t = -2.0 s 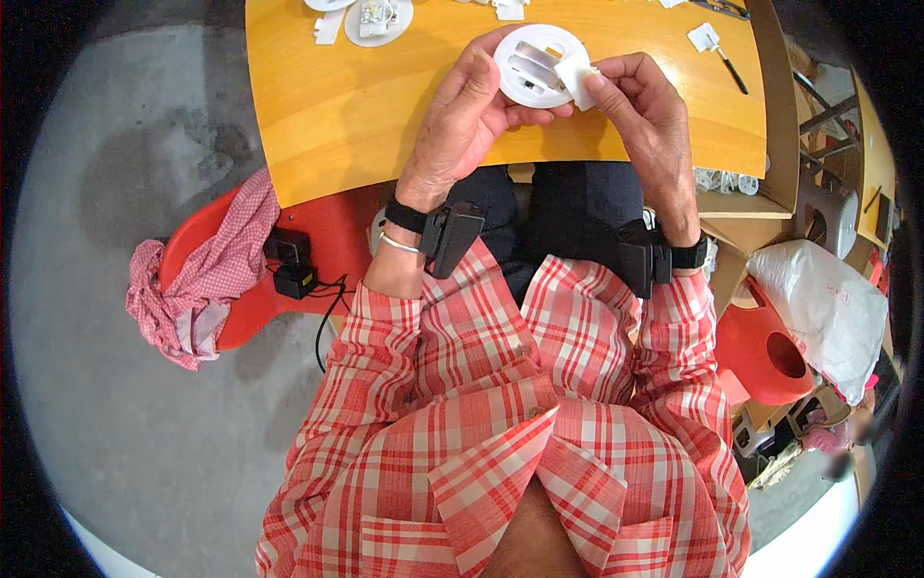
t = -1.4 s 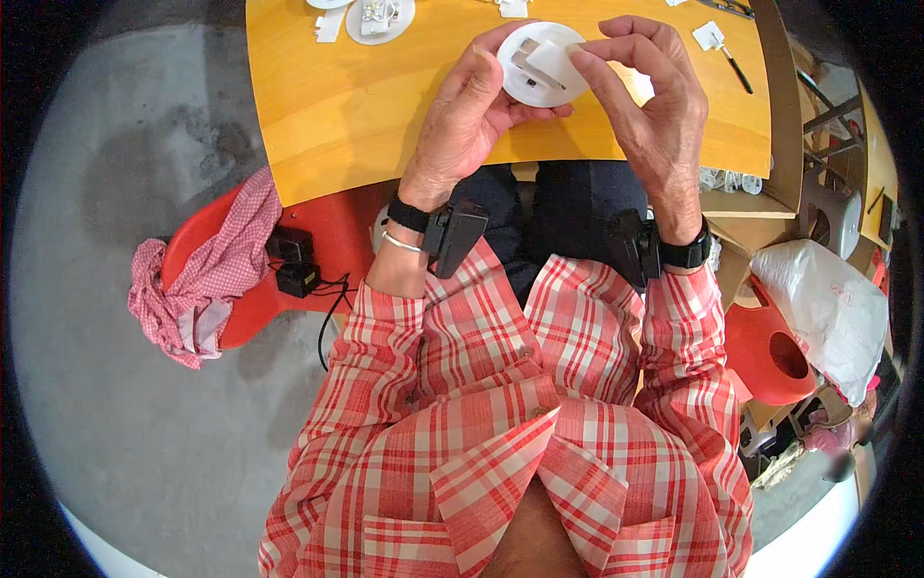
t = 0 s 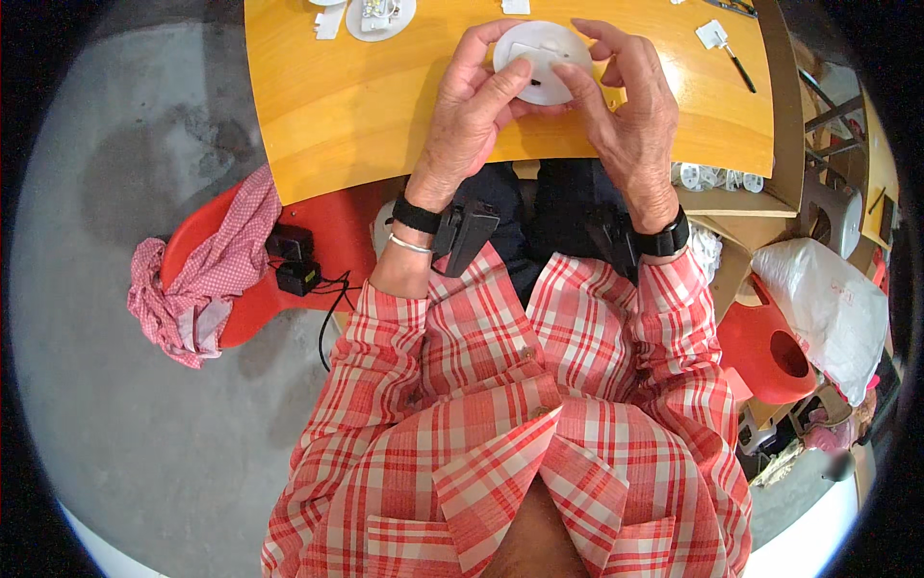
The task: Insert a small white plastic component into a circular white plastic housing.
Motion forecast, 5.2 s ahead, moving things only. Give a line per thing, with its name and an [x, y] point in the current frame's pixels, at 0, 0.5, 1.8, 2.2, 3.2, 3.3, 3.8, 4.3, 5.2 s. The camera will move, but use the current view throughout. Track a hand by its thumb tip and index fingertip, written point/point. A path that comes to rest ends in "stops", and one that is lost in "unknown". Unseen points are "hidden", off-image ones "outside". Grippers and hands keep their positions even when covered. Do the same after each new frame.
round white plastic housing: [541, 62] [554, 64] [551, 70] [551, 69] [671, 89] [734, 135] hidden hidden hidden
small white plastic battery cover: [539, 61] [554, 64] [554, 68] [554, 70] [670, 88] [734, 133] hidden hidden hidden
round white plastic housing: [381, 13] [381, 13] [381, 13] [381, 13] [381, 13] [381, 13] [397, 13] [400, 22] [506, 64]
left hand: [524, 63]/[525, 28] [549, 69]/[545, 40] [561, 55]/[551, 55] [542, 52]/[542, 53] [493, 40]/[466, 19] [442, 26]/[409, 9] [419, 24]/outside [390, 37]/[377, 6] [432, 56]/[490, 41]
right hand: [566, 66]/[577, 31] [572, 75]/[581, 54] [569, 81]/[573, 55] [577, 76]/[573, 55] [685, 111]/[688, 86] [737, 153]/[741, 136] [697, 266]/[686, 275] [724, 255]/[723, 252] outside

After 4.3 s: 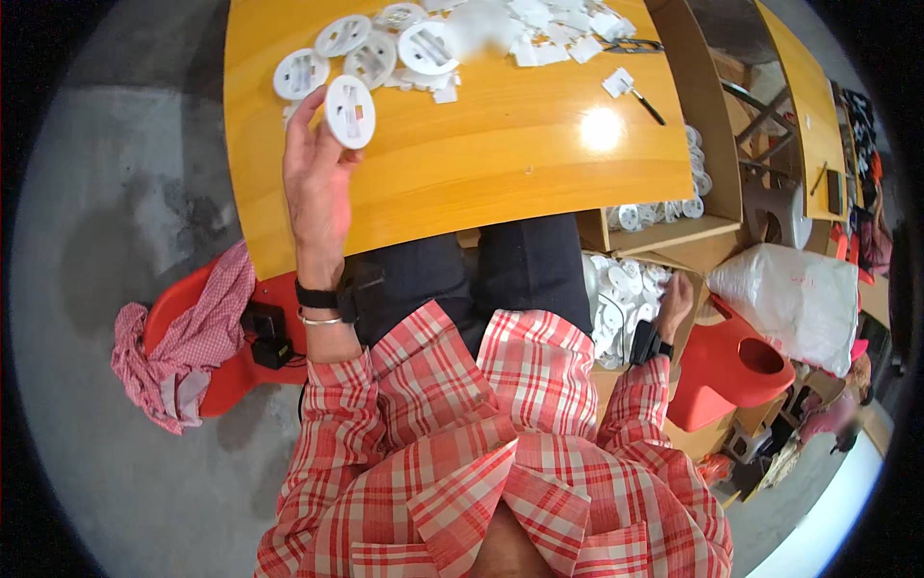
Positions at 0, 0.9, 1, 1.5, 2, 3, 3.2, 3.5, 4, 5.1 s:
round white plastic housing: [349, 111] [436, 140] [438, 139] [438, 142] [438, 140] [437, 148] [448, 150] [429, 149] [428, 155] [452, 157]
small white plastic battery cover: hidden [520, 41] [521, 38] [523, 35] [528, 88] [533, 110] [533, 119] [519, 121] [512, 127] [506, 154]
left hand: [342, 124]/[331, 94] [377, 139]/[424, 120] [379, 138]/[424, 118] [379, 139]/[425, 120] [372, 140]/[424, 119] [376, 141]/[419, 123] [406, 158]/[438, 126] [356, 141]/[438, 125] [359, 141]/[442, 133] [396, 147]/[439, 123]
right hand: [673, 275]/[672, 273] [506, 56]/[520, 22] [515, 56]/[526, 24] [509, 46]/[522, 21] [523, 94]/[518, 85] [544, 114]/[532, 96] [545, 119]/[526, 110] [531, 116]/[516, 99] [528, 121]/[520, 120] [515, 138]/[515, 142]

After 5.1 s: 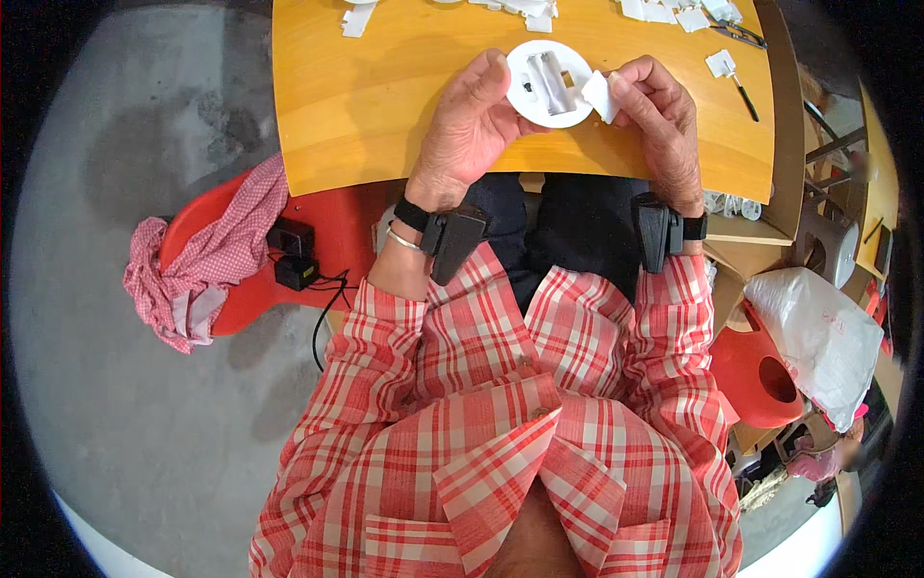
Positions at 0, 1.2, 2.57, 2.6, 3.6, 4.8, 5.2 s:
round white plastic housing: [549, 84] [560, 76] [563, 76] [565, 74] hidden hidden hidden
small white plastic battery cover: [601, 97] [556, 72] [565, 76] [566, 74] hidden hidden hidden
left hand: [485, 61]/[530, 49] [550, 109]/[540, 43] [556, 77]/[541, 44] [559, 76]/[541, 41] unknown
right hand: [614, 83]/[611, 87] [578, 65]/[590, 53] [581, 90]/[596, 64] [580, 93]/[597, 69] unknown

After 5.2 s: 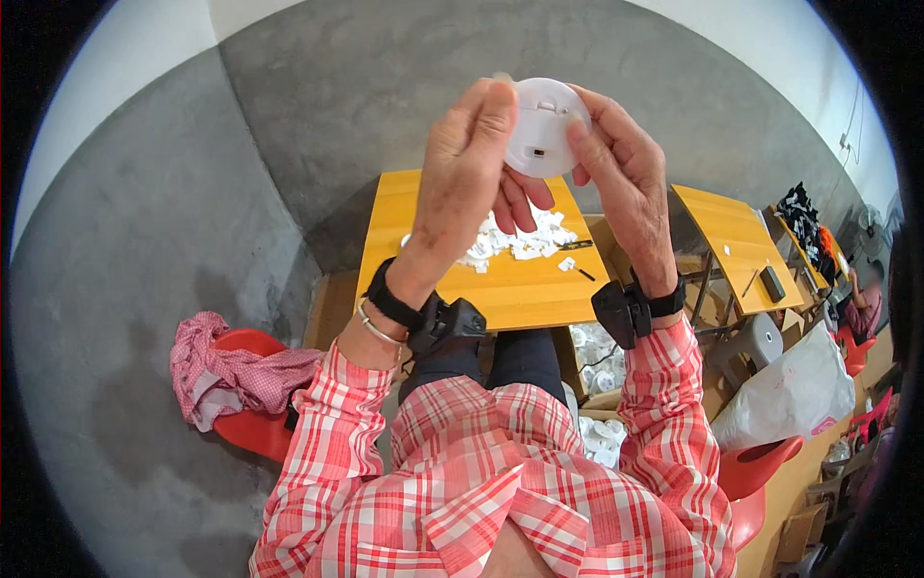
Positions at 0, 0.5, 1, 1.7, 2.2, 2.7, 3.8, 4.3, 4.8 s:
round white plastic housing: [543, 127] [521, 148] [532, 155] [550, 166] [524, 167] [531, 180] [514, 270] [566, 301] hidden
small white plastic battery cover: [541, 127] [525, 150] [531, 156] [544, 165] [528, 168] [534, 181] [515, 271] [566, 300] hidden
left hand: [519, 92]/[533, 117] [531, 131]/[527, 131] [511, 124]/[533, 149] [548, 189]/[551, 159] [527, 155]/[530, 160] [532, 159]/[536, 166] [509, 264]/[514, 263] [502, 271]/[501, 272] [402, 262]/[379, 257]
right hand: [569, 129]/[558, 101] [565, 139]/[545, 124] [563, 157]/[550, 133] [554, 147]/[558, 142] [553, 173]/[540, 157] [544, 177]/[532, 158] [524, 263]/[520, 263] [579, 291]/[574, 290] [670, 464]/[664, 472]

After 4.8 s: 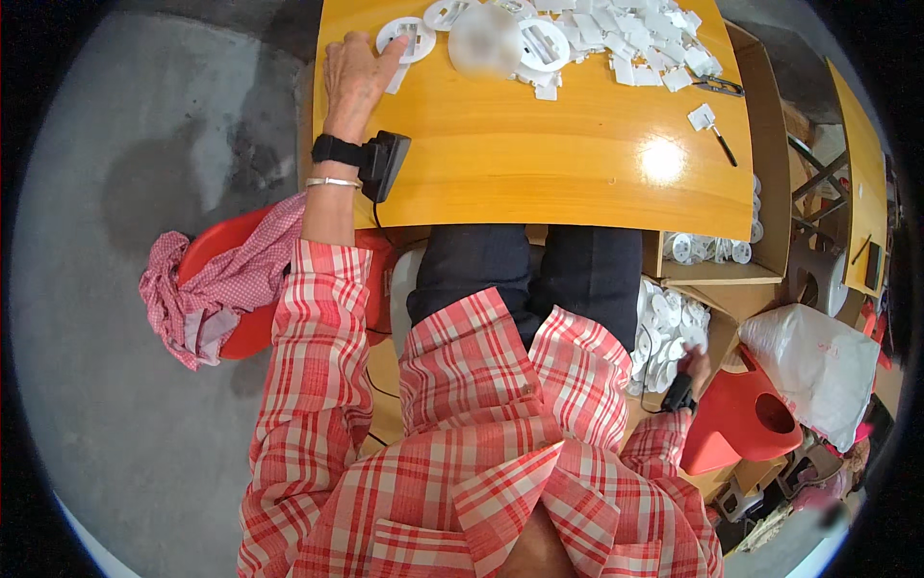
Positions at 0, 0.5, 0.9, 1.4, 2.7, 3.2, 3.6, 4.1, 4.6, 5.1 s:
round white plastic housing: [406, 39] [386, 58] [459, 103] [455, 75] [601, 108] [640, 151] [641, 165] [653, 160] [647, 156] [617, 161]
small white plastic battery cover: [397, 79] [400, 97] [496, 118] [500, 111] [664, 102] [678, 122] [675, 128] [652, 145] [645, 148] [628, 174]
left hand: [402, 42]/[364, 37] [388, 54]/[371, 63] [448, 92]/[436, 99] [444, 73]/[446, 53] [566, 98]/[537, 38] [592, 130]/[561, 46] [591, 144]/[568, 53] [610, 172]/[582, 52] [614, 173]/[585, 54] [593, 118]/[582, 63]
right hand: [697, 343]/[688, 348] [724, 326]/[725, 326] [630, 173]/[634, 153] [513, 125]/[517, 112] [665, 105]/[653, 73] [689, 105]/[692, 88] [679, 106]/[689, 106] [668, 119]/[688, 116] [660, 116]/[682, 113] [635, 123]/[654, 112]

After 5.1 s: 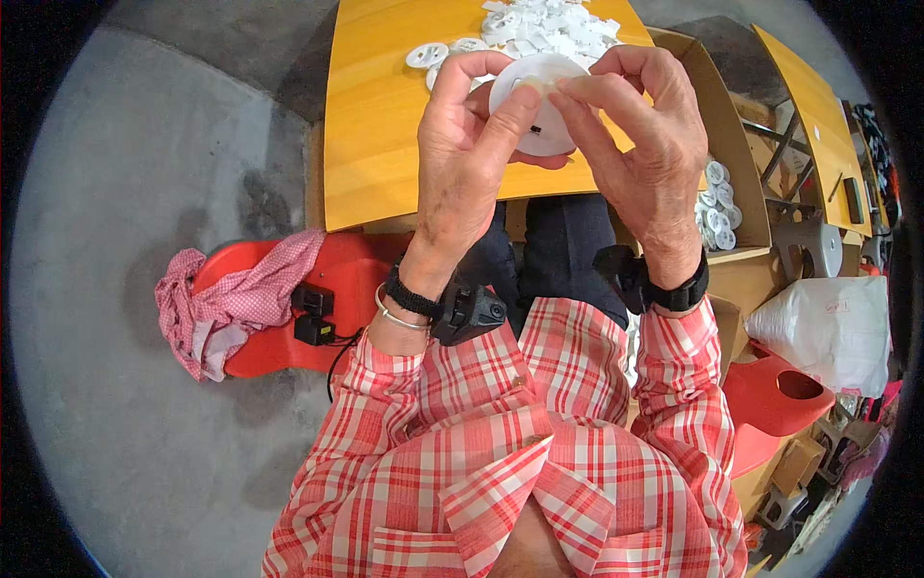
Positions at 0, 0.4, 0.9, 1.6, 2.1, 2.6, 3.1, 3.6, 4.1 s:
round white plastic housing: [541, 104] [539, 100] [563, 104] [541, 101] [536, 108] [540, 165] [557, 173] [734, 334] hidden
small white plastic battery cover: [541, 100] [542, 99] [556, 103] [544, 103] [540, 108] [542, 165] [557, 173] [734, 334] hidden
round white plastic housing: [437, 75] [437, 75] [437, 75] [437, 75] [437, 75] [437, 75] [437, 75] [439, 58] [412, 67]
left hand: [534, 97]/[524, 63] [525, 89]/[512, 62] [565, 117]/[551, 69] [535, 96]/[536, 87] [545, 92]/[535, 87] [538, 153]/[534, 150] [542, 164]/[540, 154] [459, 112]/[444, 87] [414, 101]/[416, 99]
right hand: [574, 100]/[583, 85] [555, 125]/[573, 88] [577, 89]/[581, 86] [604, 81]/[572, 83] [560, 114]/[558, 93] [556, 164]/[556, 156] [578, 172]/[574, 170] [732, 337]/[722, 344] [702, 351]/[691, 359]

